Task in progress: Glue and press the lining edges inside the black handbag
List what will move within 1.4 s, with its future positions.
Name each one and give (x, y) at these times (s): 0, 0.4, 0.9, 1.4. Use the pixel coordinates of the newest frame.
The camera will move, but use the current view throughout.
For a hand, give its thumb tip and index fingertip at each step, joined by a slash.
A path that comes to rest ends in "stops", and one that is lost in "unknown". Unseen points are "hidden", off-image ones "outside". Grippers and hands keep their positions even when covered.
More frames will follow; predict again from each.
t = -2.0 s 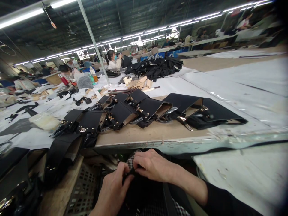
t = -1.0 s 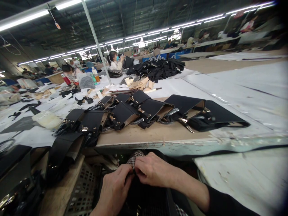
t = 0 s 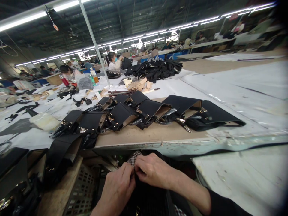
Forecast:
black handbag with gold hardware: (147, 200) (147, 199) (143, 195) (140, 197)
left hand: (130, 174)/(133, 177) (130, 174)/(134, 177) (132, 178)/(128, 166) (123, 181)/(124, 195)
right hand: (140, 171)/(138, 171) (141, 171)/(137, 172) (139, 171)/(133, 166) (137, 174)/(137, 178)

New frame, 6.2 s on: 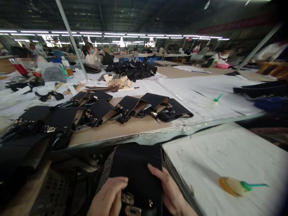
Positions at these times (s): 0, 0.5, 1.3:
left hand: (119, 188)/(129, 184) (139, 206)/(141, 187) (117, 177)/(119, 163)

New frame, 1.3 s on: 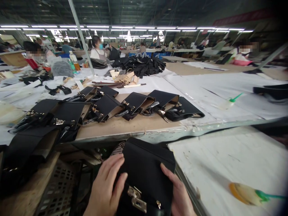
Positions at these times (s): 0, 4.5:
black handbag with gold hardware: (145, 177) (124, 163)
left hand: (123, 174)/(126, 160) (107, 163)/(107, 164)
right hand: (161, 165)/(154, 163) (140, 142)/(142, 144)

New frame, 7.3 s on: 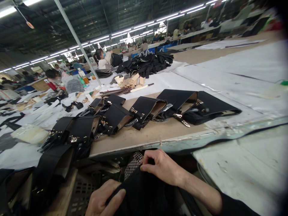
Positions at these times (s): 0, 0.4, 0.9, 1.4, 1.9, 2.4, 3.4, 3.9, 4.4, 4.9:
black handbag with gold hardware: (142, 195) (139, 202) (143, 213) (155, 212) (151, 200) (153, 201) outside (169, 211) (171, 210) outside
left hand: (124, 191)/(126, 196) (122, 193)/(125, 199) (123, 193)/(114, 203) (143, 191)/(133, 199) (138, 185)/(128, 193) (143, 174)/(139, 184) (147, 206)/(147, 190) (154, 188)/(150, 183) (159, 186)/(154, 187) (161, 186)/(153, 188)
right hand: (143, 167)/(146, 169) (143, 171)/(147, 173) (147, 183)/(146, 171) (148, 187)/(146, 177) (149, 177)/(145, 168) (154, 179)/(147, 162) outside/(191, 207) (196, 205)/(189, 207) (197, 203)/(190, 205) (198, 200)/outside

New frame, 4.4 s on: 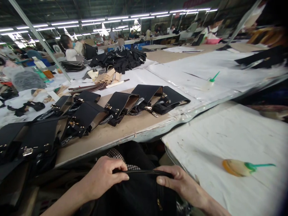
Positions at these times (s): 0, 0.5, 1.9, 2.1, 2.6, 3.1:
black handbag with gold hardware: (139, 193) (145, 196) (116, 199) (115, 200) (114, 205) (117, 202)
left hand: (129, 175)/(125, 177) (131, 174)/(124, 179) (108, 186)/(112, 181) (111, 184)/(112, 182) (110, 182)/(110, 188) (114, 185)/(112, 187)
right hand: (158, 179)/(154, 183) (159, 177)/(163, 190) (127, 179)/(119, 167) (121, 182)/(112, 173) (115, 181)/(115, 184) (120, 180)/(119, 186)

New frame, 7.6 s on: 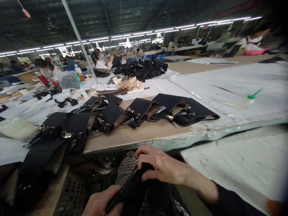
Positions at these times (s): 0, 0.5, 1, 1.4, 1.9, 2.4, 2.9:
black handbag with gold hardware: (134, 193) (123, 195) (123, 195) (124, 197) (130, 192) (134, 187) (139, 185)
right hand: (143, 180)/(141, 172) (137, 163)/(142, 167) (138, 161)/(144, 166) (138, 163)/(142, 167) (137, 161)/(142, 164) (138, 161)/(142, 164) (141, 161)/(144, 164)

